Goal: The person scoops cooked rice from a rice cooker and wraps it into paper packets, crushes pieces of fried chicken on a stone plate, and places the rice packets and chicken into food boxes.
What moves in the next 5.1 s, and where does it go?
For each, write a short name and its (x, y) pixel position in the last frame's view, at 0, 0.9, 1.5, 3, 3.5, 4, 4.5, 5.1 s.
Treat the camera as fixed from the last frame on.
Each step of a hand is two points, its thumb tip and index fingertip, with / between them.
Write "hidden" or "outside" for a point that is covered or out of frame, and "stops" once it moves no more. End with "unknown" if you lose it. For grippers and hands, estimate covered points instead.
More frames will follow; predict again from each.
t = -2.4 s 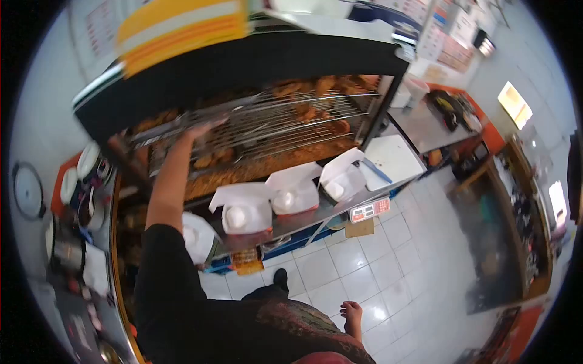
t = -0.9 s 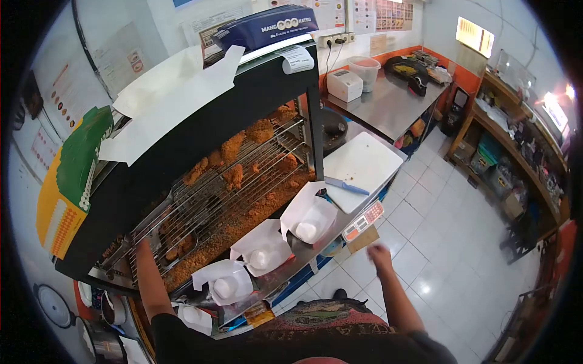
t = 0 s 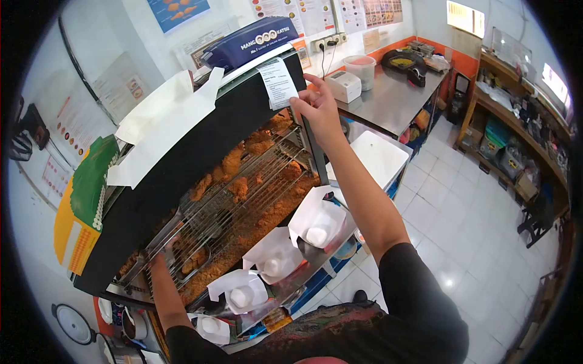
small white paper receipt: (277, 83) (284, 102) (324, 219) stops
fried chicken piece: hidden hidden hidden (163, 267) (166, 272) (216, 296) (351, 154) (306, 135)
fried chicken piece: hidden hidden hidden hidden hidden (207, 272) (273, 186) (314, 135)
fried chicken piece: hidden hidden hidden hidden hidden (226, 251) (351, 142) (321, 138)
right hand: (291, 101)/(304, 78) (286, 109)/(293, 87) (366, 217)/(367, 214) (381, 270)/(381, 266) (376, 273)/(375, 269) (375, 262)/(374, 259) (406, 173)/(405, 171) (340, 130)/(336, 119)

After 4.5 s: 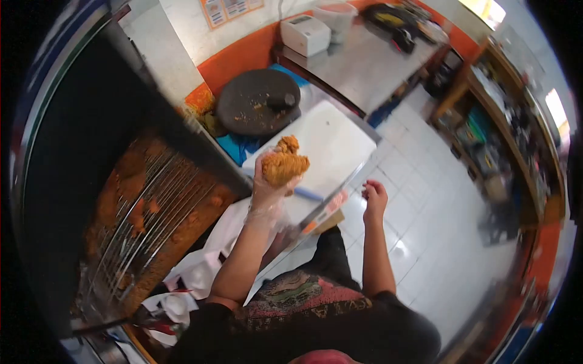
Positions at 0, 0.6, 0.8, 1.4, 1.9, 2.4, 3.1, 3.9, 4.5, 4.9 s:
dark stone pestle: (281, 102) (281, 102) (281, 98) (315, 87) (290, 78) (267, 89) (265, 92) (268, 82) (249, 77) (246, 81)
fried chicken piece: (284, 167) (236, 108) stops
fried chicken piece: (173, 212) (247, 106) (248, 102) (251, 106) stops
fried chicken piece: (288, 146) (260, 104) (263, 101) (285, 86) (273, 87) stops
left hand: (296, 180)/(273, 155) (260, 113)/(242, 100) (265, 114)/(243, 95) (288, 97)/(286, 87) (288, 116)/(277, 101) (304, 147)/(294, 137) (298, 163)/(290, 155) (298, 163)/(291, 156) (296, 166)/(290, 159) (290, 162)/(286, 155)
right hand: (368, 185)/(367, 181) (285, 103)/(281, 86) (288, 99)/(286, 85) (319, 78)/(316, 79) (287, 72)/(284, 64) (265, 85)/(263, 80) (262, 87)/(261, 81) (265, 84)/(265, 80) (246, 80)/(248, 77) (240, 86)/(242, 79)

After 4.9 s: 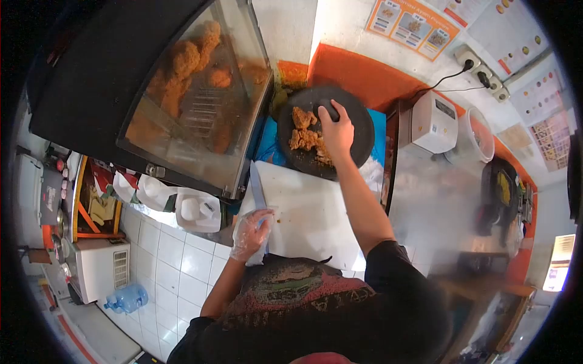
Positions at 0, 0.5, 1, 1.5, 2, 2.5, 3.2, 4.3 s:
dark stone pestle: (331, 111) (305, 131) (299, 138) (314, 94) (302, 114) (318, 89) (315, 116) (320, 106)
left hand: (268, 219)/(272, 210) (270, 225)/(274, 217) (268, 221)/(273, 214) (266, 213)/(270, 204) (266, 221)/(271, 212) (270, 220)/(274, 211) (272, 221)/(276, 212) (287, 152)/(290, 145)
right hand: (313, 115)/(326, 108) (298, 134)/(308, 124) (300, 132)/(311, 121) (305, 90)/(317, 84) (302, 109)/(314, 101) (307, 93)/(318, 90) (310, 111)/(322, 102) (313, 108)/(322, 100)

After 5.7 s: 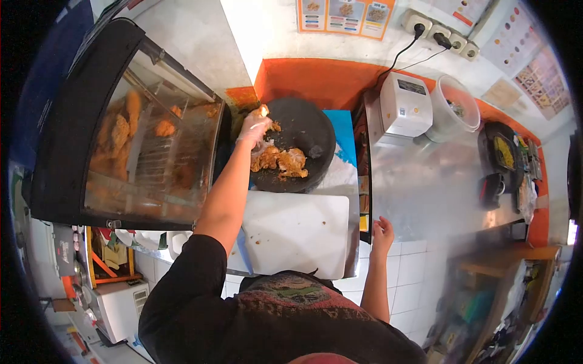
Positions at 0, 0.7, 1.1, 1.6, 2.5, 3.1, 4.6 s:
small white paper receipt: (190, 244) (190, 244) (190, 244) (190, 244) (274, 232) (277, 224) (277, 224)
fried chicken piece: (263, 116) (250, 130) (191, 250) (158, 261) (194, 244) stops
fried chicken piece: (265, 158) (265, 158) (265, 158) (265, 158) (265, 158) (273, 159) (156, 233)
left hand: (268, 121)/(267, 118) (258, 144)/(251, 130) (197, 256)/(190, 247) (160, 265)/(156, 261) (204, 254)/(202, 244) (271, 169)/(275, 150) (138, 228)/(141, 226)
right hand: (377, 224)/(380, 217) (371, 224)/(374, 220) (357, 224)/(360, 219) (204, 263)/(199, 259) (274, 252)/(271, 243) (327, 270)/(329, 260) (328, 259)/(330, 250)

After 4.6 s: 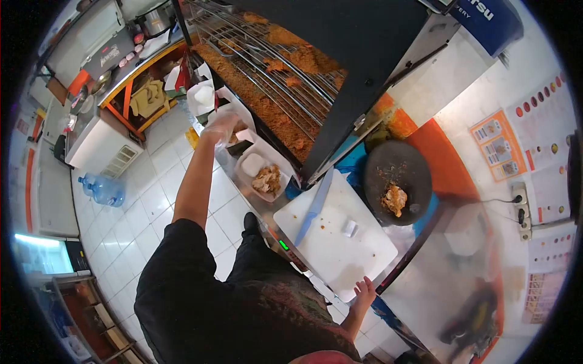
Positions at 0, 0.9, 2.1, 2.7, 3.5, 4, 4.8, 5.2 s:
fried chicken piece: (394, 198) (398, 203) (365, 190) (185, 165) (212, 106) stops
left hand: (238, 115)/(240, 117) (409, 213)/(410, 195) (381, 194)/(392, 197) (164, 152)/(175, 148) (172, 86)/(173, 79) outside (216, 46)/(247, 32) (212, 50)/(242, 37)
right hand: (362, 283)/(365, 278) (357, 330)/(360, 327) (358, 316)/(360, 312) (352, 270)/(356, 264) (257, 258)/(263, 255) (240, 234)/(246, 232) (195, 217)/(202, 217) (193, 223)/(200, 224)

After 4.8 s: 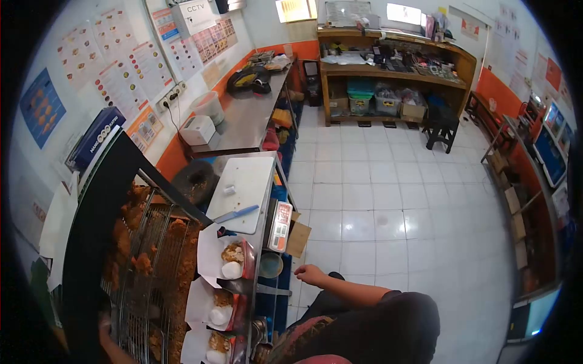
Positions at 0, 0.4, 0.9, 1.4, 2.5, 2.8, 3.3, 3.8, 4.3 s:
small dark fried chicken piece: hidden hidden hidden hidden (104, 314) (104, 315) (114, 321) outside outside
left hand: (135, 265)/(124, 255) (138, 268)/(128, 259) (139, 274)/(129, 264) (141, 278)/(131, 269) (97, 316)/(100, 311) (110, 316)/(105, 308) (116, 322)/(110, 314) outside outside

